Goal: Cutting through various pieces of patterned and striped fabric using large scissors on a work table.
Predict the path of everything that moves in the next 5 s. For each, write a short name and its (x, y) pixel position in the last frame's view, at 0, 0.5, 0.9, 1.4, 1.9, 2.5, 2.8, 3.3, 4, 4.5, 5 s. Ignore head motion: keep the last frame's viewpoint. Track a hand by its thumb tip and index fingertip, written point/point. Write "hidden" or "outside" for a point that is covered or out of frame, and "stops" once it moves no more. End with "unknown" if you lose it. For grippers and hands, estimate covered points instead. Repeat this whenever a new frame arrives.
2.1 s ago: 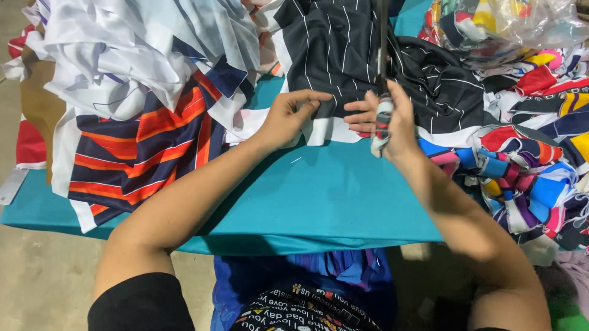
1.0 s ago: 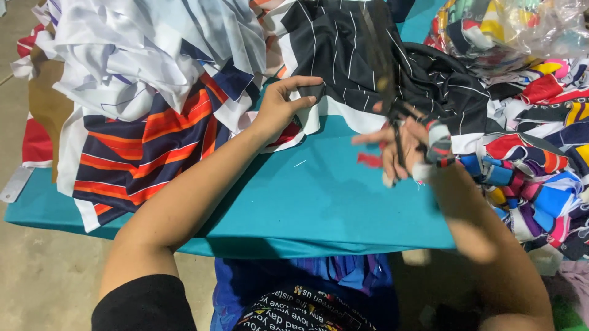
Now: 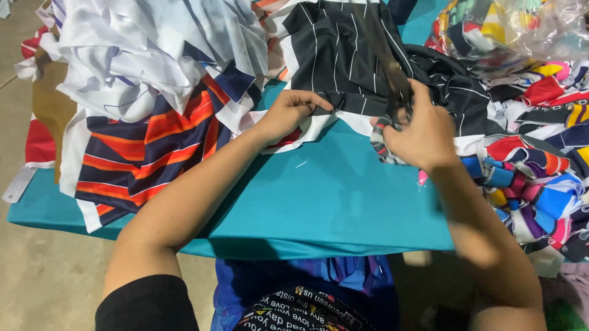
large scissors with cloth-wrapped handles: (397, 81) (406, 88) (395, 72) (389, 79) (382, 86) (377, 91) (367, 100) (375, 136) (347, 128) (332, 117) (332, 118)
black pinstriped fabric with white border: (375, 69) (374, 68) (376, 66) (374, 68) (374, 69) (385, 65) (386, 61) (383, 64) stops
left hand: (312, 107)/(334, 105) (307, 110)/(329, 111) (321, 119)/(340, 118) (319, 115)/(339, 112) (316, 116)/(338, 112) (336, 85)/(352, 73) (309, 66)/(320, 44) (313, 64)/(325, 47) (322, 73)/(320, 41) (313, 70)/(306, 25) (321, 77)/(321, 38)
right hand: (388, 130)/(403, 82) (397, 127)/(420, 75) (373, 108)/(381, 79) (368, 119)/(387, 89) (372, 125)/(365, 98) (381, 121)/(364, 100) (395, 120)/(361, 111) (411, 153)/(369, 149) (364, 153)/(339, 143) (336, 146)/(324, 139) (334, 147)/(322, 139)

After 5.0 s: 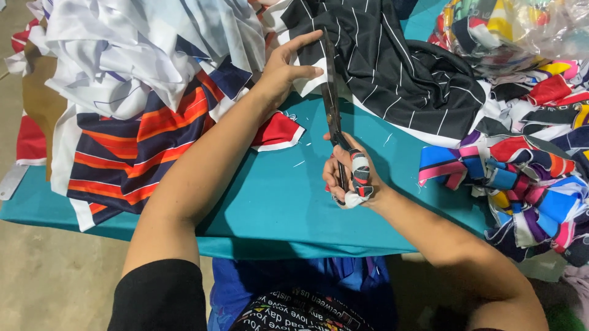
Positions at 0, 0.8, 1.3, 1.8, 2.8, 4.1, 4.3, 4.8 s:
left hand: (322, 75)/(321, 34) (321, 81)/(323, 33) (315, 53)/(318, 36) (319, 73)/(319, 30) (314, 53)/(316, 33) (324, 82)/(320, 33) (325, 83)/(321, 33) (321, 72)/(318, 33)

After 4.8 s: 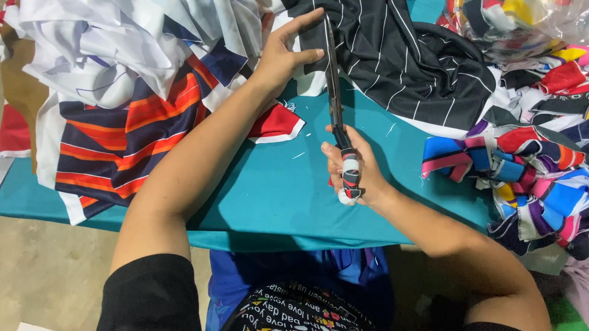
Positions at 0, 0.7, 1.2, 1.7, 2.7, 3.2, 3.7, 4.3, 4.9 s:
large scissors with cloth-wrapped handles: (336, 109) (336, 108) (339, 109) (337, 108) (341, 108) (343, 105) (448, 93) (404, 54) (415, 47)
left hand: (323, 55)/(320, 12) (326, 62)/(319, 12) (330, 70)/(323, 15) (322, 53)/(321, 19) (330, 68)/(324, 16) (307, 31)/(315, 19) (322, 52)/(328, 25) (301, 62)/(311, 36) (303, 63)/(315, 51)
right hand: (326, 144)/(326, 131) (325, 144)/(325, 129) (328, 144)/(329, 129) (327, 144)/(327, 130) (331, 141)/(328, 133) (333, 146)/(335, 128) (423, 146)/(453, 95) (391, 103)/(413, 54) (393, 94)/(423, 48)

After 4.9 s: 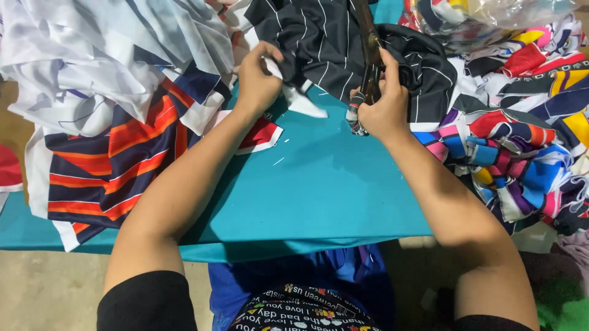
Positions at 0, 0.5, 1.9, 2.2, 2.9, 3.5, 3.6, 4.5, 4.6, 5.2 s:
large scissors with cloth-wrapped handles: (372, 48) (373, 47) (392, 37) (390, 35) (422, 30) (389, 55) (373, 59) (385, 51) (393, 46) (386, 46)
black pinstriped fabric with white border: (352, 51) (351, 51) (357, 56) (358, 56) (359, 69) (358, 63) (355, 63) (355, 74) (357, 81) (357, 79)
left hand: (271, 74)/(279, 62) (255, 72)/(270, 51) (287, 44)/(278, 52) (277, 26)/(266, 23) (298, 124)/(280, 118) (303, 56)/(302, 70) (304, 53)/(299, 72) (352, 156)/(356, 158) (362, 191)/(362, 188) (314, 135)/(313, 129)
right hand: (359, 94)/(378, 48) (360, 93)/(379, 47) (377, 79)/(403, 38) (373, 75)/(403, 36) (392, 57)/(438, 32) (361, 88)/(403, 52) (354, 97)/(384, 56) (371, 87)/(395, 49) (367, 85)/(402, 46) (387, 96)/(397, 47)

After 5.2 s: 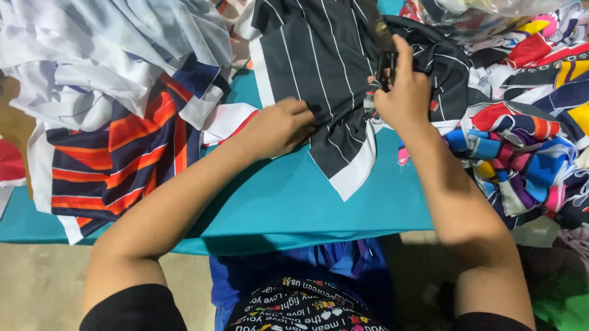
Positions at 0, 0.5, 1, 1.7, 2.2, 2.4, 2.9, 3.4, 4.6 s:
large scissors with cloth-wrapped handles: (384, 37) (360, 48) (344, 54) (349, 52) (358, 48) (357, 46) (346, 67) (348, 56) (363, 44)
black pinstriped fabric with white border: (354, 72) (346, 68) (345, 69) (343, 69) (343, 68) (344, 68) (342, 70) (344, 66) (345, 63)
left hand: (310, 129)/(310, 123) (275, 92)/(259, 88) (274, 80)/(284, 67) (281, 109)/(307, 92) (283, 89)/(292, 86) (299, 116)/(312, 94) (271, 83)/(284, 73) (291, 94)/(283, 50) (295, 118)/(297, 109)
right hand: (386, 89)/(395, 38) (338, 93)/(371, 48) (336, 101)/(355, 55) (339, 99)/(360, 54) (353, 98)/(367, 49) (352, 97)/(367, 48) (331, 110)/(353, 62) (352, 105)/(358, 54) (351, 95)/(372, 47)

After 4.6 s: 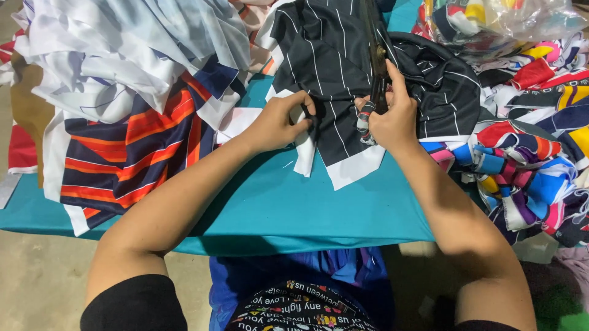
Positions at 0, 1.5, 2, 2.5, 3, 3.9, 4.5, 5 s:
large scissors with cloth-wrapped handles: (378, 57) (352, 72) (354, 70) (360, 71) (336, 77) (342, 68) (328, 93) (323, 103)
left hand: (309, 123)/(311, 115) (308, 122)/(319, 113) (302, 107)/(322, 103) (293, 92)/(305, 75) (291, 103)/(310, 108) (286, 107)/(303, 105) (272, 71)/(278, 56) (276, 81)/(287, 73)
right hand: (363, 105)/(386, 60) (344, 113)/(363, 71) (344, 113)/(365, 70) (347, 112)/(373, 68) (336, 120)/(346, 75) (366, 101)/(325, 93) (358, 123)/(320, 113) (362, 125)/(318, 124)

